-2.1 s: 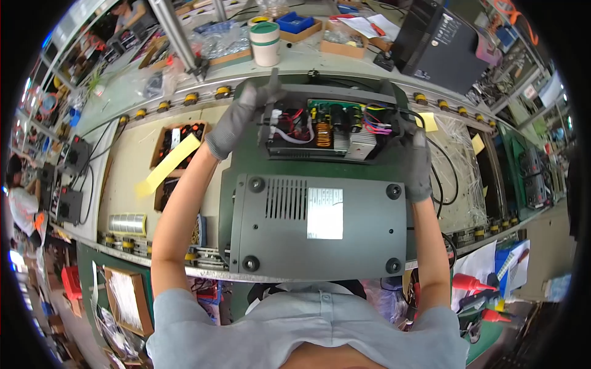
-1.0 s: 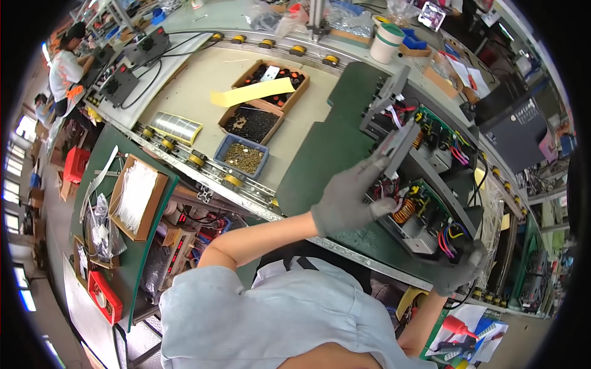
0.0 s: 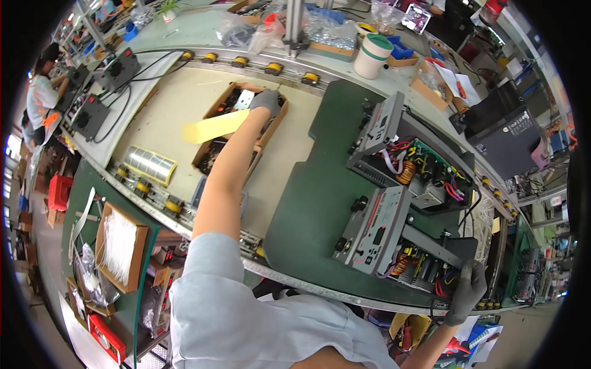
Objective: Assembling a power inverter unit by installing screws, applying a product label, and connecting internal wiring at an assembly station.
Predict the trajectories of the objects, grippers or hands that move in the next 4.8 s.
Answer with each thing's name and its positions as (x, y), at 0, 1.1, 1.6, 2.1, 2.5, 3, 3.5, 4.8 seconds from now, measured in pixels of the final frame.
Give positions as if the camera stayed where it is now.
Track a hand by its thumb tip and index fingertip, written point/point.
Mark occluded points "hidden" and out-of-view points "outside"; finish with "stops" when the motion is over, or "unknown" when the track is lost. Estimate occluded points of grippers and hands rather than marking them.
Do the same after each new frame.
black knob with orange cap: hidden (331, 158) (335, 174) (348, 138) (358, 129) (361, 131) stops
left hand: (277, 102)/(275, 98) (322, 151)/(336, 150) (325, 167)/(340, 157) (347, 132)/(355, 129) (362, 127)/(369, 130) (365, 132)/(373, 133) (364, 136)/(373, 137) (354, 128)/(360, 121)
right hand: (470, 264)/(466, 264) (369, 215)/(366, 208) (356, 250)/(351, 244) (477, 156)/(477, 148) (472, 161)/(474, 157) (474, 162)/(475, 159) (473, 162)/(474, 159) (468, 158)/(471, 156)

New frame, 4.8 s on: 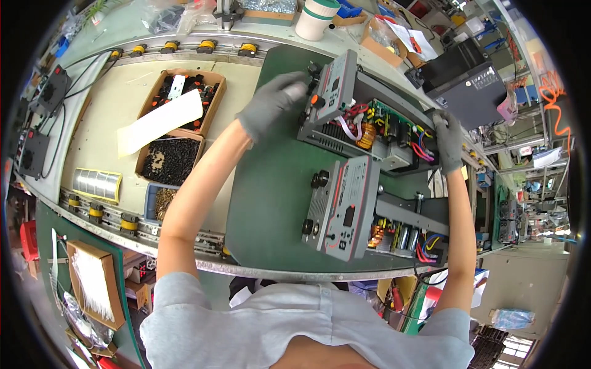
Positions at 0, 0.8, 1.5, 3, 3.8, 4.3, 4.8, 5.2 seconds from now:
left hand: (307, 96)/(313, 87) (309, 223)/(317, 200) (318, 233)/(330, 219) (323, 236)/(329, 219) (70, 242)/(70, 239) (78, 258)/(75, 258) (67, 267)/(63, 265) (77, 270)/(78, 258)
right hand: (437, 116)/(439, 113) (434, 108)/(436, 105) (435, 107)/(438, 104) (433, 109)/(435, 109) (436, 108)/(437, 101) (431, 112)/(432, 115) (429, 111)/(427, 117) (429, 111)/(433, 110)

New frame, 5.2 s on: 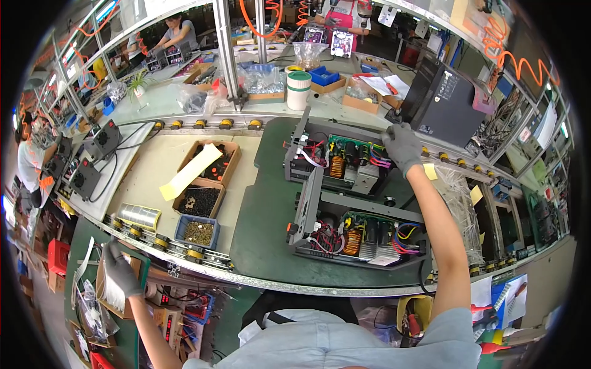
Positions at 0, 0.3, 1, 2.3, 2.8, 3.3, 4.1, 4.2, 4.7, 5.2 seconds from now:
white cable tie: hidden (254, 220) (314, 185) (309, 177) (329, 185) (339, 225) (328, 231) stops
white cable tie: hidden (252, 222) hidden (297, 251) (314, 269) (313, 265) (298, 248) (289, 265) (313, 253) (314, 254)
left hand: (112, 243)/(115, 240) (240, 238)/(247, 235) (303, 245)/(289, 235) (309, 251)/(315, 245) (315, 245)/(321, 243) (315, 237)/(319, 243) (312, 246)/(314, 249) (303, 255)/(301, 252) (322, 245)/(319, 237) (323, 246)/(320, 239)
right hand: (385, 134)/(392, 132) (318, 176)/(309, 160) (330, 162)/(325, 156) (337, 141)/(323, 126) (361, 151)/(343, 130) (367, 220)/(365, 206) (346, 229)/(341, 216) (333, 237)/(330, 228) (337, 233)/(330, 221) (337, 233)/(329, 221)

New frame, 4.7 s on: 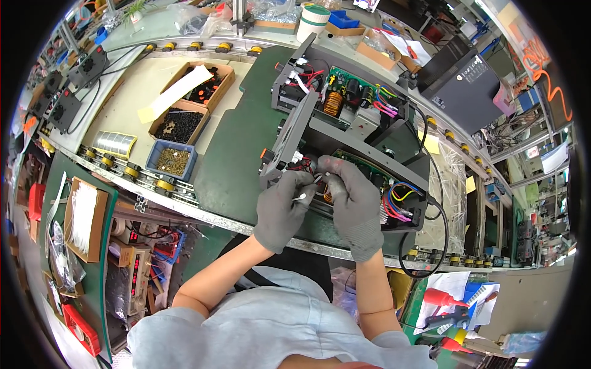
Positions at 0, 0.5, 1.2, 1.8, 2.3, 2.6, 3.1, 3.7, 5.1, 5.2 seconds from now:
white cable tie: (318, 177) (321, 177) (304, 210) stops
white cable tie: (299, 197) (301, 199) (295, 203) (269, 201) (397, 93) (357, 50) (337, 66) (330, 66) (326, 70) (326, 69)
left hand: (312, 189)/(309, 179) (313, 191)/(311, 182) (301, 191)/(296, 184) (284, 195)/(275, 179) (256, 139)/(253, 124) (301, 102)/(304, 95) (302, 95)/(310, 95) (300, 93)/(300, 104) (305, 94)/(312, 89) (306, 91)/(314, 83)
right hand: (333, 177)/(328, 162) (334, 178)/(326, 162) (307, 236)/(310, 232) (316, 199)/(319, 180) (442, 94)/(432, 90) (389, 39)/(389, 36) (354, 54)/(354, 55) (350, 53)/(349, 56) (342, 54)/(342, 56) (339, 55)/(340, 56)

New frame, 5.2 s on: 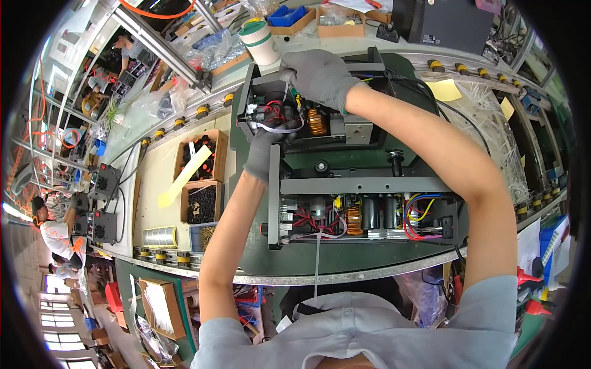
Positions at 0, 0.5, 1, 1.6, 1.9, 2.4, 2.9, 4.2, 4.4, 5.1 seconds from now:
white cable tie: (285, 93) (286, 93) (281, 106) (274, 123) (277, 120) (281, 122) hidden (294, 103) (294, 103) (284, 112)
left hand: (282, 126)/(286, 112) (285, 136)/(291, 123) (277, 146)/(280, 130) (274, 145)/(274, 136) (274, 142)/(275, 134) (269, 142)/(269, 138) (288, 114)/(285, 108) (292, 106)/(281, 96) (293, 107)/(282, 96) (286, 112)/(280, 95)
right hand: (284, 73)/(288, 71) (288, 68)/(295, 66) (282, 91)/(284, 88) (281, 117)/(277, 114) (287, 109)/(282, 105) (291, 102)/(284, 99) (299, 100)/(290, 97) (298, 97)/(291, 94) (298, 98)/(289, 95) (295, 125)/(304, 116)

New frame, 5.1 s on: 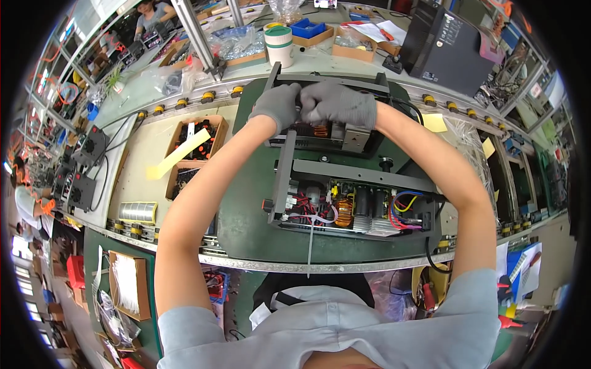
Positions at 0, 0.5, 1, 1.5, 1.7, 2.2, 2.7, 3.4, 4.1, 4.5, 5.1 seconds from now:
white cable tie: (298, 109) hidden hidden hidden hidden hidden (304, 138) (298, 133) (293, 128) hidden hidden
orange-handled cutting pliers: hidden (481, 355) (465, 350) (517, 350) (537, 252) (351, 63) (324, 90) (309, 97) (292, 116) (297, 119) (301, 230)
left hand: (297, 111)/(295, 95) (288, 95)/(294, 86) (342, 148)/(345, 143) (378, 153)/(375, 132) (482, 203)/(489, 135) (303, 73)/(302, 45) (299, 126)/(307, 124) (296, 129)/(313, 122) (278, 141)/(291, 131) (224, 122)/(237, 121) (303, 256)/(315, 243)
right hand: (309, 121)/(319, 115) (513, 254)/(520, 240) (459, 351)/(457, 359) outside/(502, 368) (523, 259)/(532, 235) (359, 92)/(368, 58) (346, 82)/(331, 76) (332, 87)/(320, 83) (312, 101)/(300, 97) (355, 114)/(341, 98) (333, 205)/(317, 198)

